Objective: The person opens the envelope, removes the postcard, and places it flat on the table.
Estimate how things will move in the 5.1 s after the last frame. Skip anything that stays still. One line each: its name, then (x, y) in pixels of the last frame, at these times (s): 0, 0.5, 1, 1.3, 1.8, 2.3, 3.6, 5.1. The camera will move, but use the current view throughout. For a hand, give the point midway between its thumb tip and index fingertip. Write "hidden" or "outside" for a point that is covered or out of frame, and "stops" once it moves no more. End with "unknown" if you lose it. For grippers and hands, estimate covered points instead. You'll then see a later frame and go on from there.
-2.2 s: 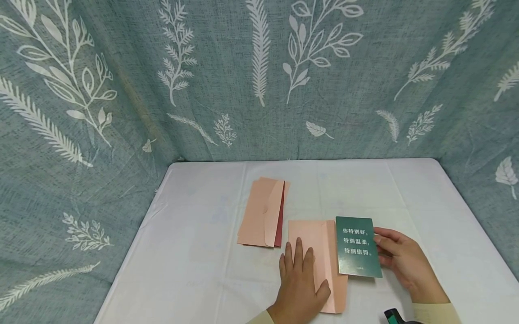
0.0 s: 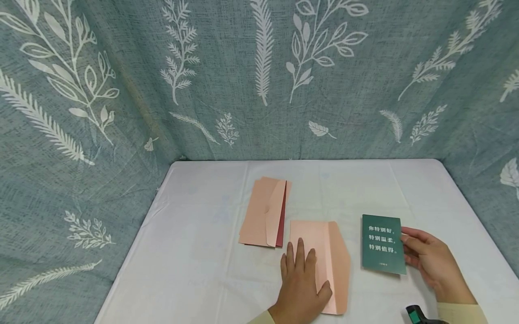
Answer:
left hand: (309, 262) (309, 262) (309, 262) (309, 262) (309, 262) (309, 262) (310, 261) (279, 221)
right hand: (383, 230) (384, 229) (388, 228) (395, 228) (392, 227) (360, 227) (315, 251) unknown

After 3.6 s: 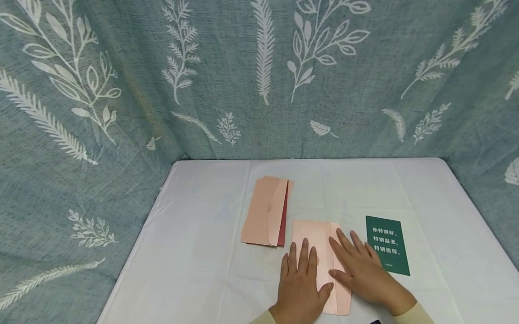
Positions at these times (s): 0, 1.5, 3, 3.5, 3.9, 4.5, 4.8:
left hand: (311, 261) (280, 221) (228, 199) (228, 199) (230, 199) (234, 199) (235, 200)

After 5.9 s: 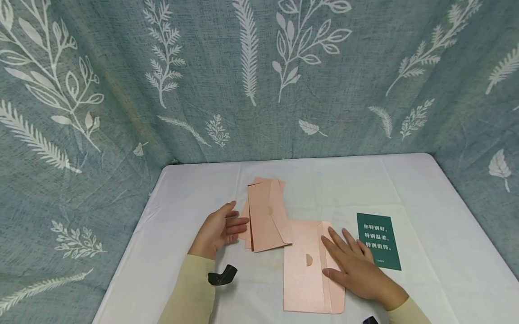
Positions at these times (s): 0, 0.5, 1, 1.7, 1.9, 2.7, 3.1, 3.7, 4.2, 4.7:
pink envelope: (268, 215) (270, 215) (273, 214) (278, 212) (278, 212) (278, 212) (279, 212) (272, 212) stops
dark red envelope: (251, 227) (252, 230) (254, 227) (259, 223) (259, 223) (262, 232) (262, 232) (257, 231) (256, 234) (257, 240)
left hand: (228, 206) (228, 206) (230, 206) (241, 204) (242, 204) (248, 206) (249, 206) (245, 206) stops

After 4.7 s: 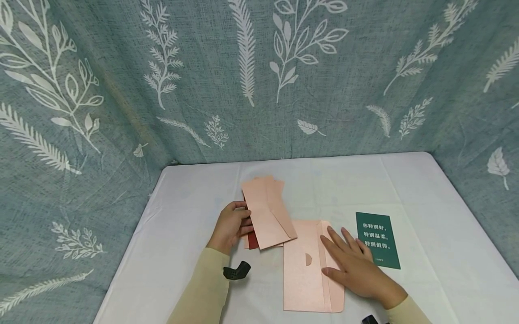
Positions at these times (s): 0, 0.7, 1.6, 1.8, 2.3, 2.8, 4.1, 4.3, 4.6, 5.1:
pink envelope: (268, 212) (273, 217) (288, 236) (290, 239) (294, 249) (300, 257) (306, 264) stops
dark red envelope: (252, 238) (263, 212) stops
left hand: (240, 206) (245, 211) (259, 225) (261, 227) (266, 234) (272, 241) (276, 248) (276, 249) (271, 243) (275, 236)

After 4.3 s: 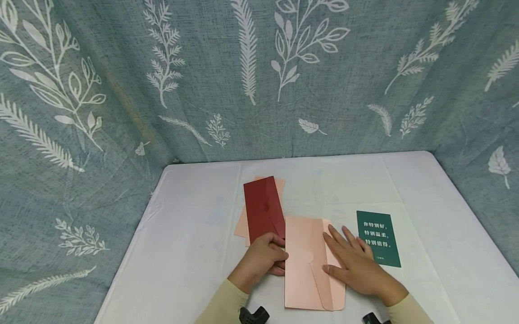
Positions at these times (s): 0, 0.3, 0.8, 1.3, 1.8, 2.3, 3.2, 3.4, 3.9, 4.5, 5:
left hand: (277, 247) (272, 241) (276, 234) (285, 239) (292, 263) unknown

